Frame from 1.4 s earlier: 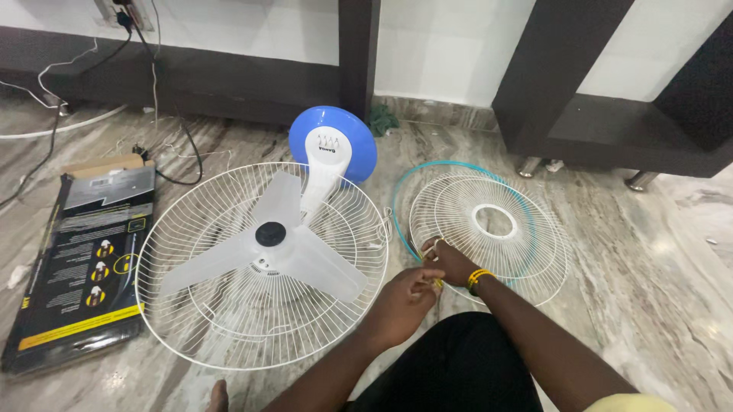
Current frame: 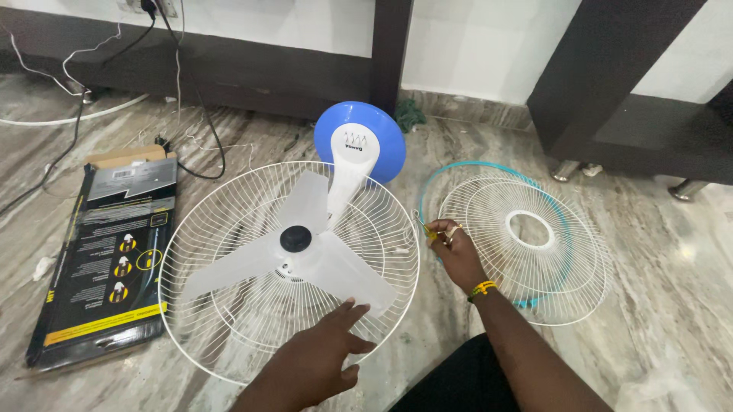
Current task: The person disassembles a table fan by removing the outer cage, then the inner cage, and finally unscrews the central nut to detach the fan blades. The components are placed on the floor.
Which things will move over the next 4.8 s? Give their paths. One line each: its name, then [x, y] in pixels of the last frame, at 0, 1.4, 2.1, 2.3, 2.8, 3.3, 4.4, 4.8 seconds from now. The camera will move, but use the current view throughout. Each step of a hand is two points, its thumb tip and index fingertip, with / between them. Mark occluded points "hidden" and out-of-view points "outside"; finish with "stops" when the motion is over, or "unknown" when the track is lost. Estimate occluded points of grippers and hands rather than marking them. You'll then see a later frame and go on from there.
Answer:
yellow-handled screwdriver: [433, 237] [410, 242] [432, 236] [455, 276] [451, 301] [452, 306] stops
white table fan with blue base: [302, 239] [295, 238] [306, 258] stops
left hand: [349, 377]/[368, 350] [305, 375]/[326, 349] [358, 384]/[361, 360] [353, 400]/[349, 369] [353, 349]/[356, 321] [354, 339]/[358, 314] [346, 286]/[347, 276] [281, 265]/[281, 242]
right hand: [429, 241]/[428, 229] [402, 250]/[402, 231] [429, 244]/[421, 237] [447, 276]/[448, 269] [447, 288]/[446, 282] [446, 296]/[448, 289] [426, 256]/[432, 256] [374, 223]/[375, 219]

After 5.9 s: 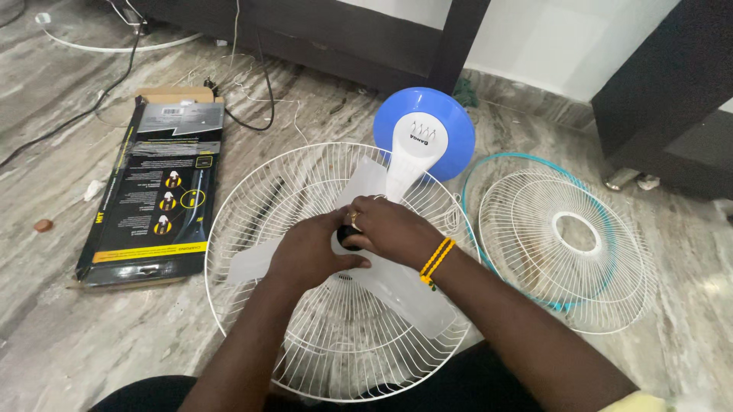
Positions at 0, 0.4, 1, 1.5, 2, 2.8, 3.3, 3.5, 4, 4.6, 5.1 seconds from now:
left hand: [367, 270]/[354, 222] [366, 276]/[350, 211] [369, 273]/[351, 209] [368, 271]/[347, 208] [366, 277]/[352, 221] [368, 274]/[351, 214] [367, 278]/[352, 225] [367, 278]/[353, 229] [366, 281]/[351, 215] [367, 281]/[354, 221] [367, 280]/[353, 235]
right hand: [351, 244]/[353, 229] [361, 248]/[343, 229] [361, 242]/[341, 227] [357, 245]/[345, 228] [361, 243]/[340, 239] [354, 249]/[350, 226] [370, 242]/[345, 232] [364, 237]/[345, 236] [365, 243]/[347, 229] [364, 248]/[348, 225] [364, 246]/[351, 238]

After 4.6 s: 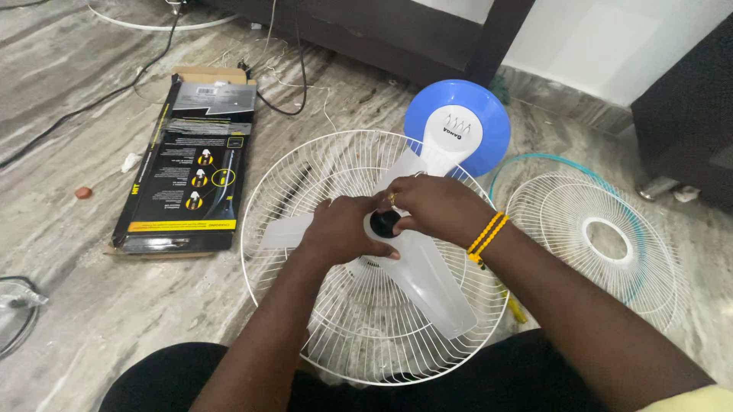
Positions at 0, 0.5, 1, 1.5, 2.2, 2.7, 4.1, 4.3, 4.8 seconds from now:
left hand: [397, 264]/[386, 205] [396, 264]/[383, 219] [396, 264]/[381, 197] [396, 264]/[384, 216] [397, 265]/[384, 218] [396, 264]/[387, 215] [397, 264]/[391, 212] [396, 266]/[389, 218] [398, 267]/[388, 221]
right hand: [397, 231]/[381, 207] [396, 229]/[383, 220] [392, 233]/[383, 215] [399, 233]/[387, 218] [395, 233]/[381, 219] [387, 232]/[390, 215] [385, 231]/[391, 214] [382, 230]/[391, 214] [399, 231]/[385, 222]

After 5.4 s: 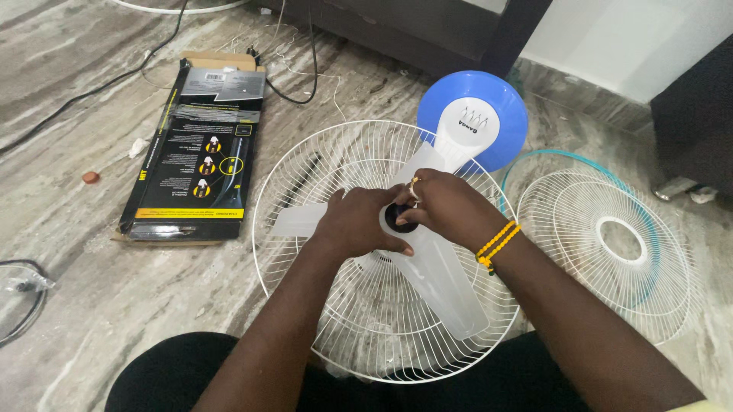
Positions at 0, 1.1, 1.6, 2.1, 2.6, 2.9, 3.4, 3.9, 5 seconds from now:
left hand: [409, 259]/[403, 192] [409, 260]/[405, 200] [410, 261]/[403, 197] [410, 262]/[405, 201] [411, 261]/[400, 192] [409, 262]/[406, 195] [408, 263]/[401, 207] [408, 263]/[400, 191] [408, 262]/[399, 194]

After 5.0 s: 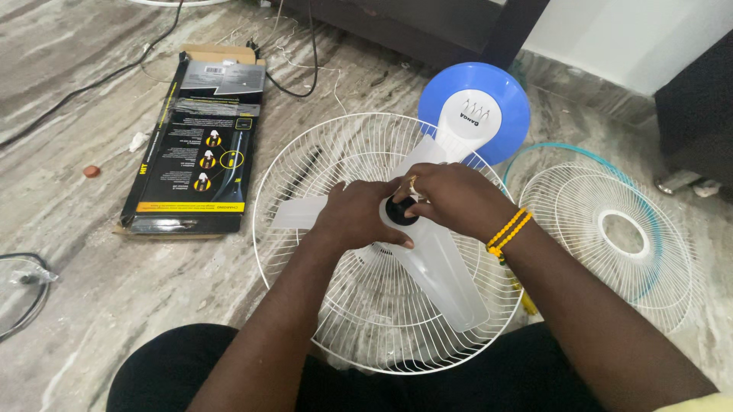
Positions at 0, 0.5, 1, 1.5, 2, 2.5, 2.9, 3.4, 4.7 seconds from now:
left hand: [408, 253]/[399, 184] [409, 252]/[398, 181] [408, 253]/[398, 200] [412, 252]/[395, 161] [410, 255]/[399, 167] [408, 249]/[401, 161] [408, 250]/[403, 163] [409, 251]/[403, 165] [411, 259]/[405, 171]

